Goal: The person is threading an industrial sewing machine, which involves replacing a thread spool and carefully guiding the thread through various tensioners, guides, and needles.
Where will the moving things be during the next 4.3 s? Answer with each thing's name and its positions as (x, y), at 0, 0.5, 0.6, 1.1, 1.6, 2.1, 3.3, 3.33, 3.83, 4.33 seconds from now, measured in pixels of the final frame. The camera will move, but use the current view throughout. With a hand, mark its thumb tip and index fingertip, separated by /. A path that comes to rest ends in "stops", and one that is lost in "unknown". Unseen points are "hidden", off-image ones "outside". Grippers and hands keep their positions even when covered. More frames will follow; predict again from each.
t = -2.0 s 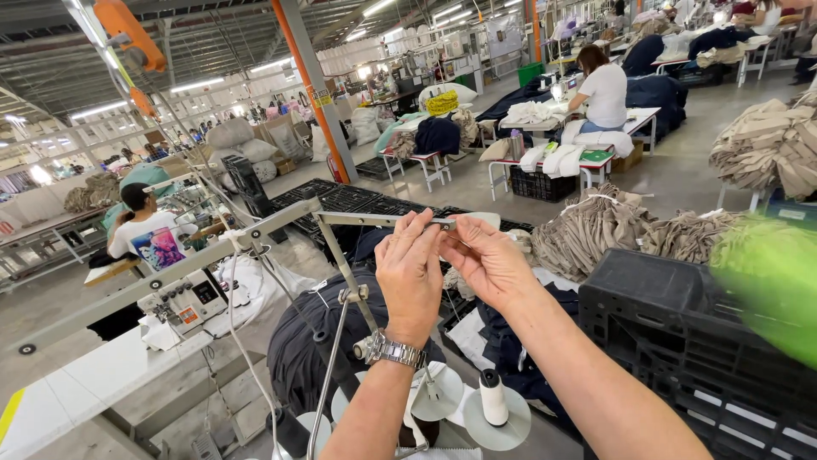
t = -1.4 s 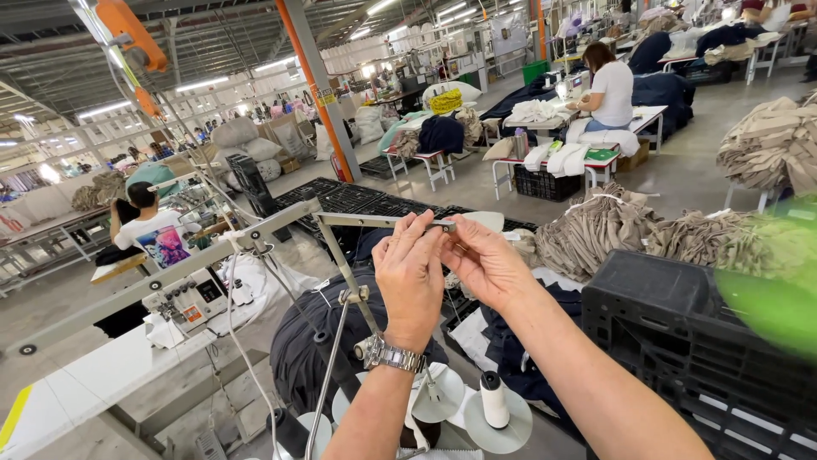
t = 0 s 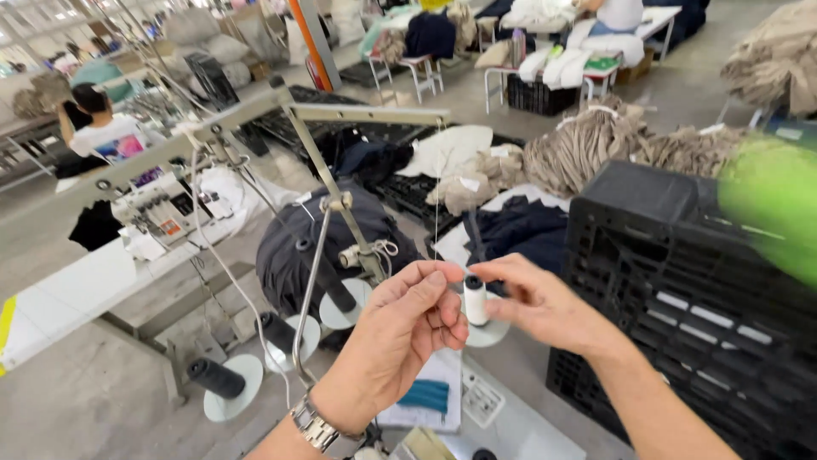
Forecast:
white sewing thread: (437, 236) (501, 290) (499, 291) (529, 323) (499, 318) (488, 335) (586, 352) (586, 352) (540, 334) (522, 337)
left hand: (439, 273)/(461, 278) (405, 348)/(420, 306) (418, 374)/(418, 367) outside (476, 286)/(476, 304) (418, 277)/(410, 304) (549, 316)/(562, 339) (548, 318)/(560, 341) (520, 317)/(521, 341) (502, 332)/(512, 346)
right hand: (486, 310)/(473, 284) (521, 364)/(512, 371) (520, 368)/(508, 373) (550, 386)/(542, 412) (533, 315)/(517, 313) (564, 280)/(574, 291) (625, 387)/(598, 396) (627, 388)/(603, 398) (655, 350)/(636, 309) (528, 341)/(510, 326)

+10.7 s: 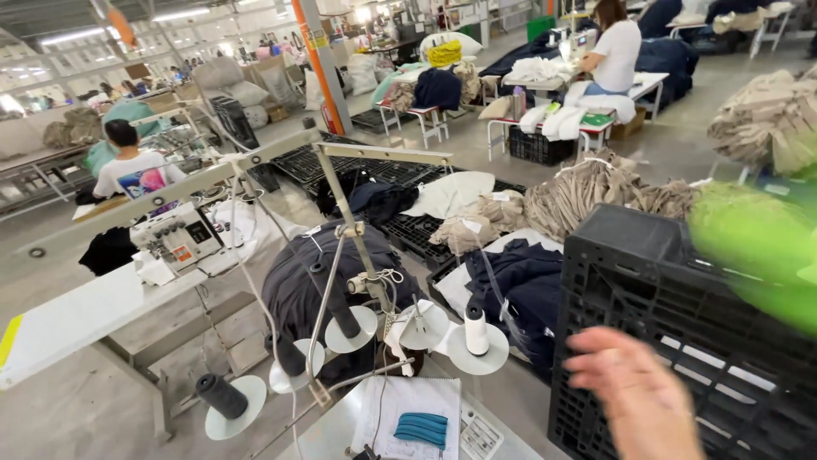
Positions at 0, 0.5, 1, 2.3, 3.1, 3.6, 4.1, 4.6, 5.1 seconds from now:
white sewing thread: (495, 281) (495, 281) (554, 430) hidden outside outside outside outside (425, 388)

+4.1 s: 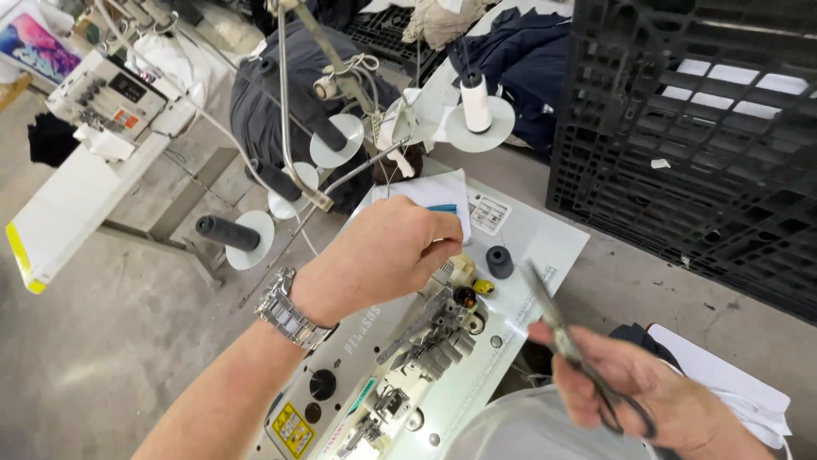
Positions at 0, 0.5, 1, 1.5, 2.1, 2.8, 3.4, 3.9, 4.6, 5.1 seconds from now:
white sewing thread: (457, 262) (480, 236) (430, 146) (282, 111) (401, 136) (391, 132) (399, 134) stops
black-handled metal scissors: (571, 351) (524, 310) (552, 297) (478, 360) (478, 333) stops
left hand: (457, 245)/(445, 255) (479, 224)/(455, 240) (421, 177)/(437, 183) (213, 71)/(230, 80) (384, 151)/(391, 157) (382, 139)/(394, 141) (387, 137)/(389, 144) (383, 142)/(389, 149) stops
right hand: (585, 382)/(533, 337) (597, 329)/(473, 306) (564, 339)/(519, 298) (522, 351)/(480, 345) (503, 344)/(483, 343) (486, 215)/(468, 211) (422, 141)/(412, 135) (423, 145)/(413, 140) stops

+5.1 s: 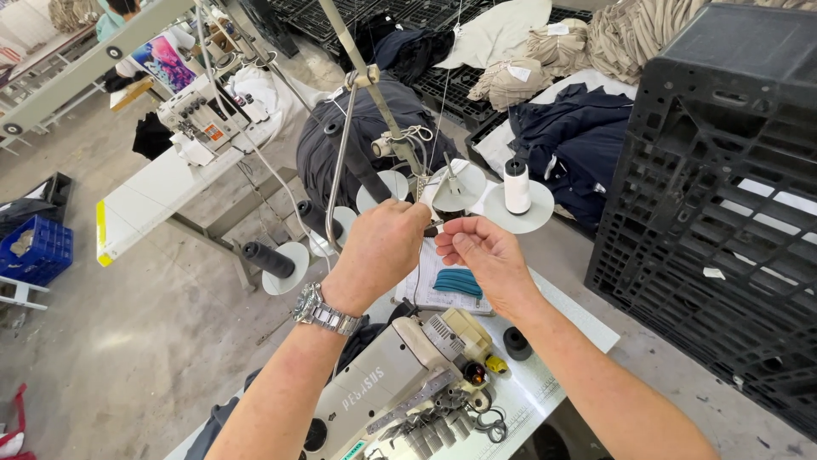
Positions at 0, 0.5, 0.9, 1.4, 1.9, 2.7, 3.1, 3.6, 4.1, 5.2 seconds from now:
white sewing thread: (435, 222) (434, 222) (431, 222) (432, 222) (435, 222) (436, 223) (436, 223) (435, 224) (439, 225) (418, 431)
left hand: (417, 224)/(417, 230) (415, 226)/(418, 233) (411, 226)/(421, 234) (410, 226)/(414, 232) (410, 228)/(414, 234) (417, 231)/(419, 236) (416, 231)/(422, 234) (409, 230)/(424, 234) (416, 229)/(425, 229) outside/(420, 448)
right hand: (455, 234)/(447, 227) (436, 234)/(440, 214) (434, 228)/(435, 222) (438, 231)/(434, 223) (440, 233)/(436, 226) (443, 235)/(438, 227) (436, 234)/(435, 219) (435, 228)/(435, 227) (479, 254)/(477, 259) (421, 453)/(431, 339)

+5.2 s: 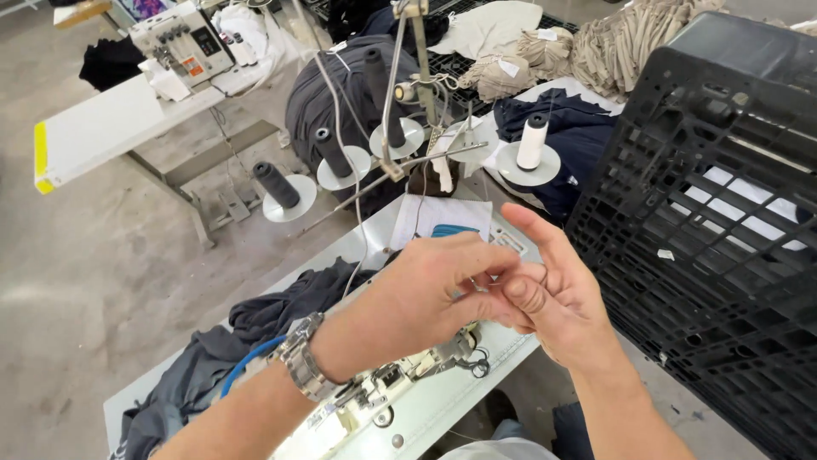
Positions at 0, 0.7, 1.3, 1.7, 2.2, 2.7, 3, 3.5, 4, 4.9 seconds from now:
white sewing thread: (513, 266) (479, 336) (499, 303) (490, 305) (477, 285) (473, 283) (470, 282) (469, 283) (466, 283) (471, 290)
left hand: (517, 311)/(522, 272) (476, 344)/(480, 349) (515, 352)/(520, 350) (501, 354)/(502, 347) (502, 333)/(486, 311) (481, 305)/(470, 296) (480, 295)/(468, 293) (477, 295)/(464, 290) (476, 298)/(461, 295) (493, 319)/(493, 322)
right hand: (516, 282)/(511, 208) (493, 334)/(479, 330) (500, 281)/(496, 280) (489, 276)/(505, 278) (482, 277)/(491, 278) (479, 272)/(485, 280) (476, 275)/(486, 281) (473, 272)/(489, 280) (473, 269)/(477, 279) (494, 270)/(468, 280)

